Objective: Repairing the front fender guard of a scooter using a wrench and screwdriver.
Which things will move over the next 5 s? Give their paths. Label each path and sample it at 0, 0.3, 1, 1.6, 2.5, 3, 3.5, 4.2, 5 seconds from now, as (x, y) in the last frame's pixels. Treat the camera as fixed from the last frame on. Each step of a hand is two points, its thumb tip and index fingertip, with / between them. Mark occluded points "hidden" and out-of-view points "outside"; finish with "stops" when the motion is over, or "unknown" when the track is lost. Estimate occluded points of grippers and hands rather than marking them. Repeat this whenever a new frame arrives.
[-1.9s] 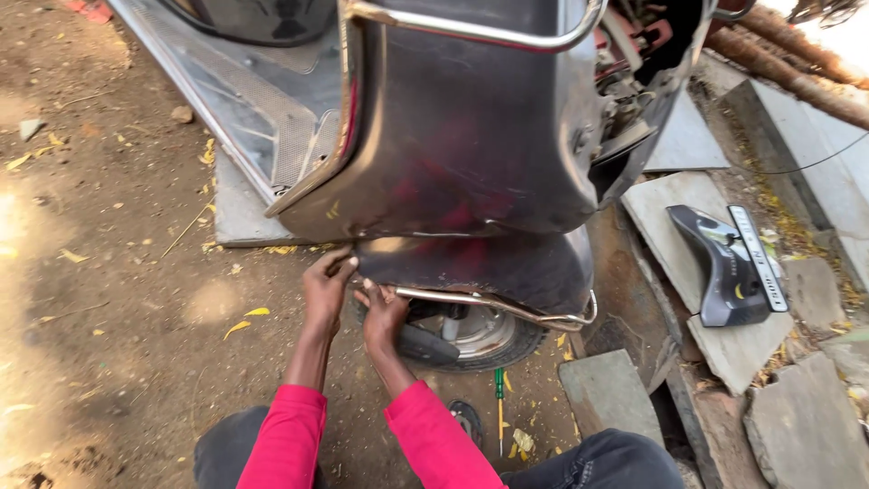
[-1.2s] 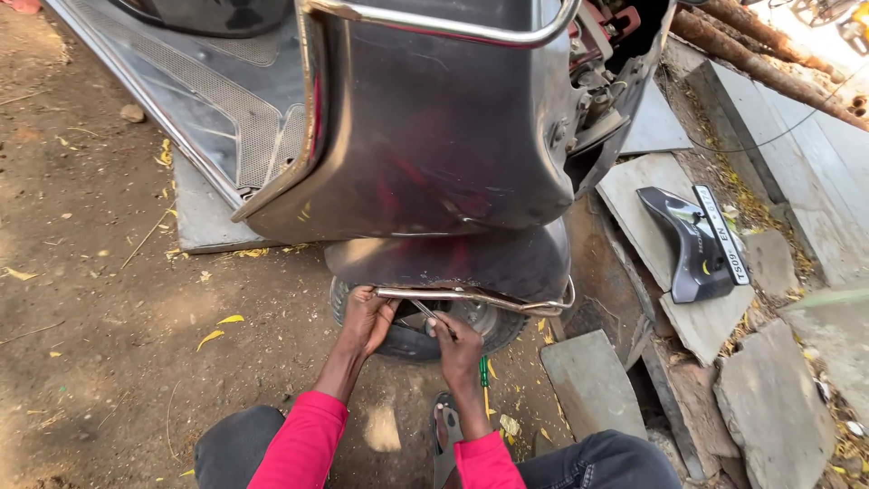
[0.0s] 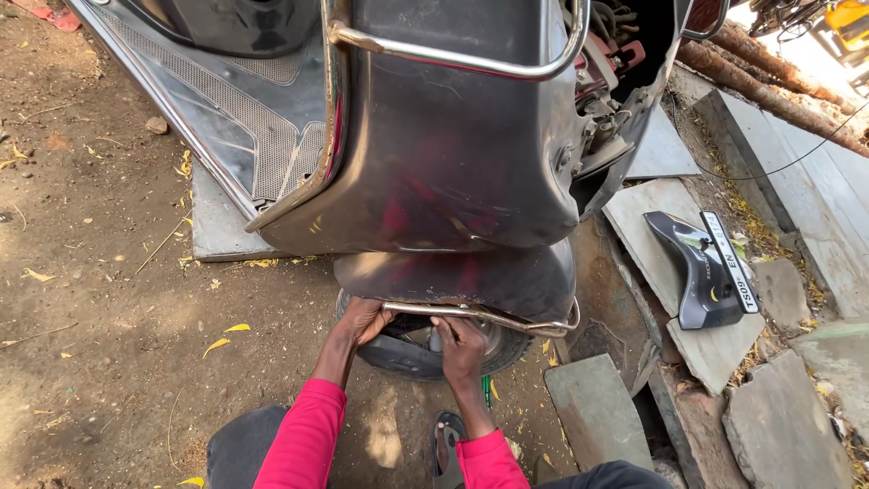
silver wrench: (437, 321) (437, 323) (436, 321) (409, 321) (426, 330) (437, 323) (449, 323) (447, 324) (432, 321)
left hand: (392, 292)/(395, 282) (391, 292)/(393, 282) (387, 291)/(392, 283) (381, 306)/(387, 308) (386, 303)/(383, 288) (387, 301)/(387, 294) (383, 298)/(386, 296) (378, 302)/(376, 293) (369, 299)/(372, 294)
right hand: (436, 321)/(438, 312) (443, 328)/(447, 316) (434, 317)/(436, 308) (411, 320)/(408, 314) (435, 341)/(434, 333) (442, 321)/(440, 318) (450, 325)/(451, 319) (448, 326)/(449, 317) (433, 320)/(430, 316)

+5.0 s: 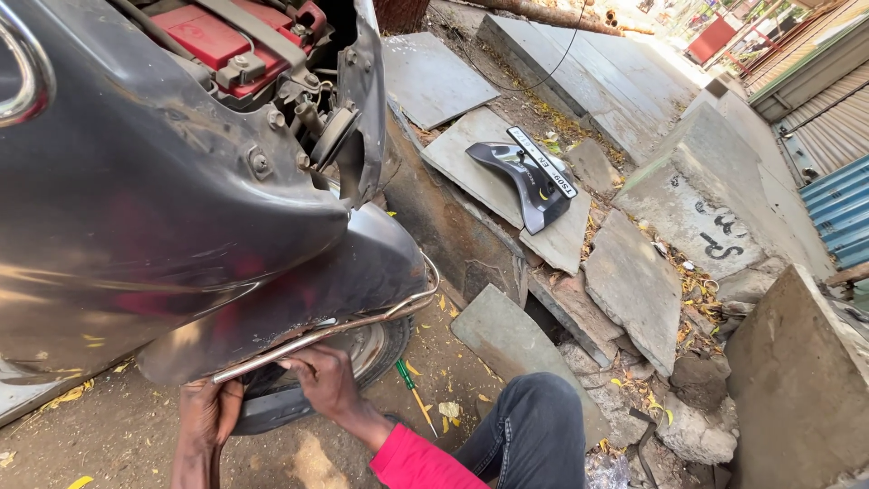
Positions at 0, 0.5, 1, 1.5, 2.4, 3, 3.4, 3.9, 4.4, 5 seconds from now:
silver wrench: (285, 363) (260, 375) (171, 384) (293, 380) (304, 357) (286, 361) (223, 393) (204, 400) (279, 369) (276, 367)
left hand: (222, 370)/(222, 363) (215, 372)/(224, 378) (130, 410)/(129, 396) (199, 387)/(204, 378) (197, 364)/(214, 367) (196, 368)/(216, 363) (173, 379)/(194, 383) (152, 397)/(159, 392) (208, 376)/(209, 375) (218, 370)/(217, 380)
right hand: (284, 362)/(282, 358) (276, 373)/(269, 370) (177, 383)/(172, 380) (308, 385)/(301, 377) (288, 356)/(290, 349) (284, 359)/(282, 353) (235, 389)/(227, 386) (206, 397)/(194, 397) (278, 374)/(276, 361) (278, 365)/(276, 362)

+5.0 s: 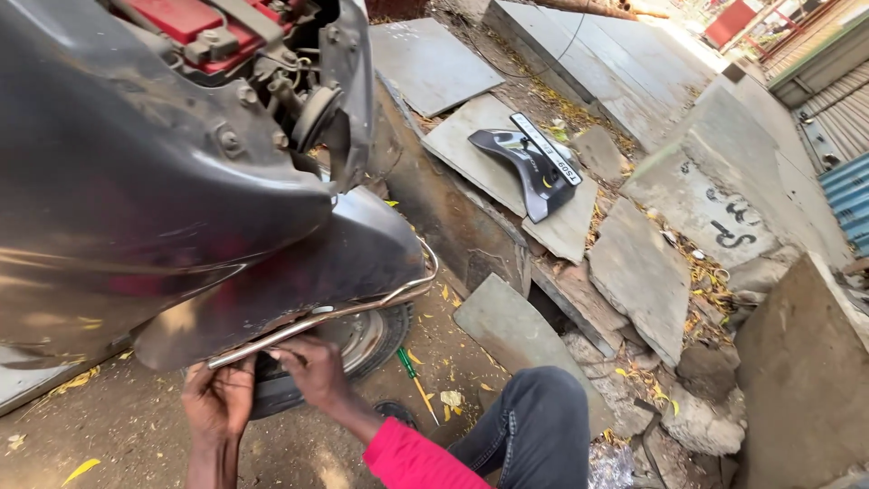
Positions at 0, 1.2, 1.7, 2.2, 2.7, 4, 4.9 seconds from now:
silver wrench: (274, 353) (213, 377) (295, 350) (289, 348) (274, 358) (279, 352) (276, 350)
left hand: (218, 356)/(217, 366) (156, 382)/(168, 374) (183, 360)/(197, 353) (184, 353)/(201, 348) (182, 359)/(198, 350) (186, 353)/(199, 348) (180, 355)/(189, 355)
right hand: (276, 351)/(274, 348) (206, 391)/(204, 389) (304, 351)/(305, 342) (293, 352)/(295, 344) (283, 362)/(281, 361) (288, 353)/(285, 350) (287, 352)/(283, 346)

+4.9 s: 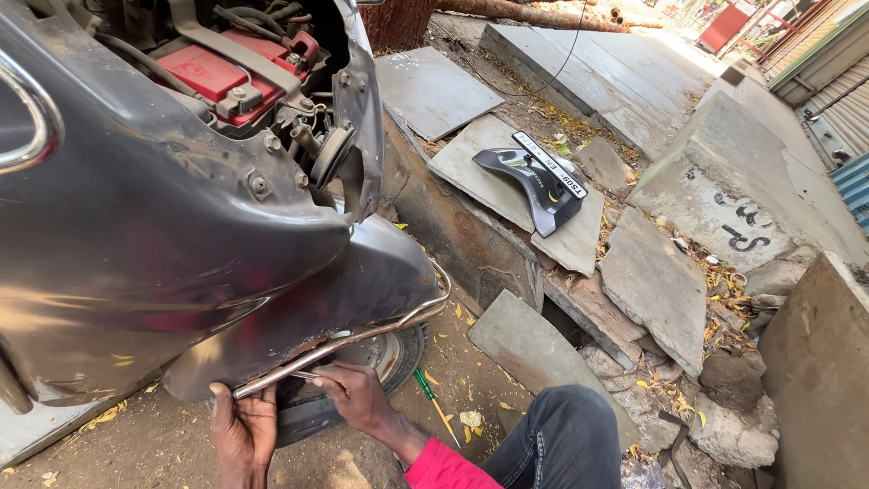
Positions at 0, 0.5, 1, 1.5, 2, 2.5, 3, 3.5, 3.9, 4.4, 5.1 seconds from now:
silver wrench: (307, 376) (302, 379) (306, 376) (306, 386) (313, 381) (305, 375) (279, 395) (228, 404) (312, 392) (302, 386) (298, 390)
left hand: (216, 385)/(224, 384) (219, 384)/(238, 375) (223, 388)/(242, 375) (224, 388)/(243, 379) (223, 387)/(238, 373) (219, 387)/(238, 371) (209, 399)/(233, 399) (160, 420)/(179, 420) (232, 390)/(239, 383) (221, 392)/(235, 395) (225, 396)/(237, 402)
right hand: (317, 377)/(313, 372) (302, 379)/(301, 375) (313, 376)/(309, 374) (318, 392)/(319, 382) (322, 385)/(323, 380) (308, 378)/(311, 374) (280, 400)/(278, 412) (222, 417)/(226, 423) (327, 403)/(323, 388) (314, 394)/(313, 384) (308, 403)/(302, 398)

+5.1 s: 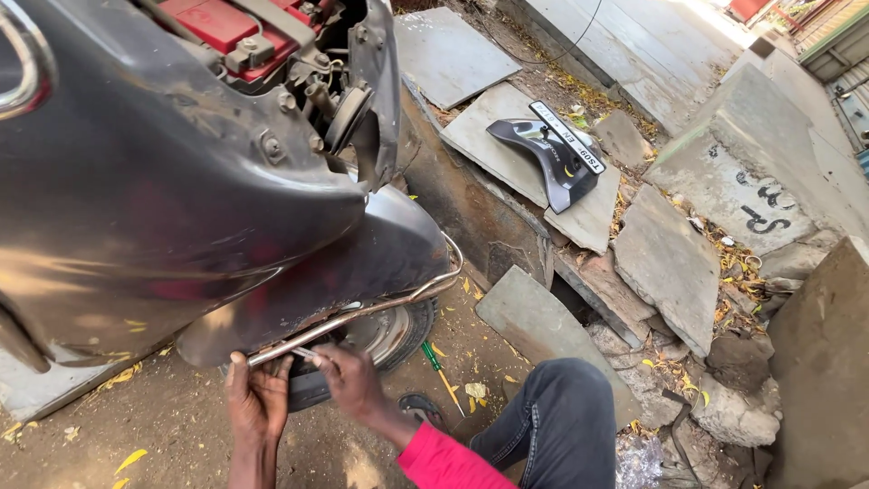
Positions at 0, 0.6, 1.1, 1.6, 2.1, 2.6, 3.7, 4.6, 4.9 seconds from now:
silver wrench: (307, 353) (231, 369) (316, 354) (317, 345) (310, 346) (303, 349) (265, 373) (305, 356) (305, 348)
left hand: (236, 355)/(247, 362) (215, 376)/(214, 371) (230, 356)/(238, 364) (225, 351)/(232, 356) (220, 352)/(237, 354) (223, 353)/(240, 356) (216, 358)/(238, 367) (217, 360)/(226, 358) (222, 355)/(232, 358)
right hand: (317, 365)/(310, 361) (232, 363)/(230, 380) (329, 358)/(321, 356) (321, 348)/(319, 344) (317, 348)/(316, 342) (309, 351)/(309, 344) (273, 371)/(269, 368) (319, 363)/(314, 357) (307, 353)/(308, 343)

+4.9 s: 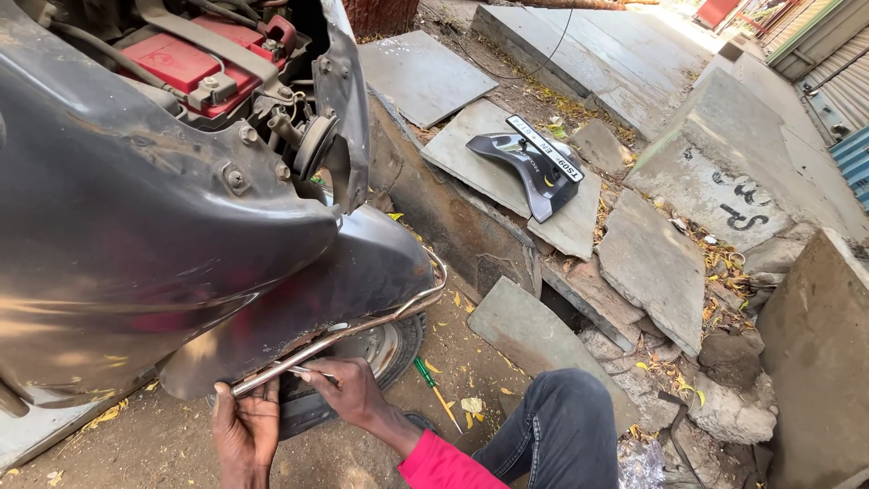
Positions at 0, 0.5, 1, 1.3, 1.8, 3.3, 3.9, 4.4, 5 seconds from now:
right hand: (304, 375)/(304, 366) (307, 373)/(306, 362) (307, 373)/(306, 365) (303, 376)/(304, 366) (292, 375)/(291, 369) (309, 377)/(308, 372) (306, 372)/(304, 365) (303, 373)/(303, 370) (291, 381)/(289, 379)

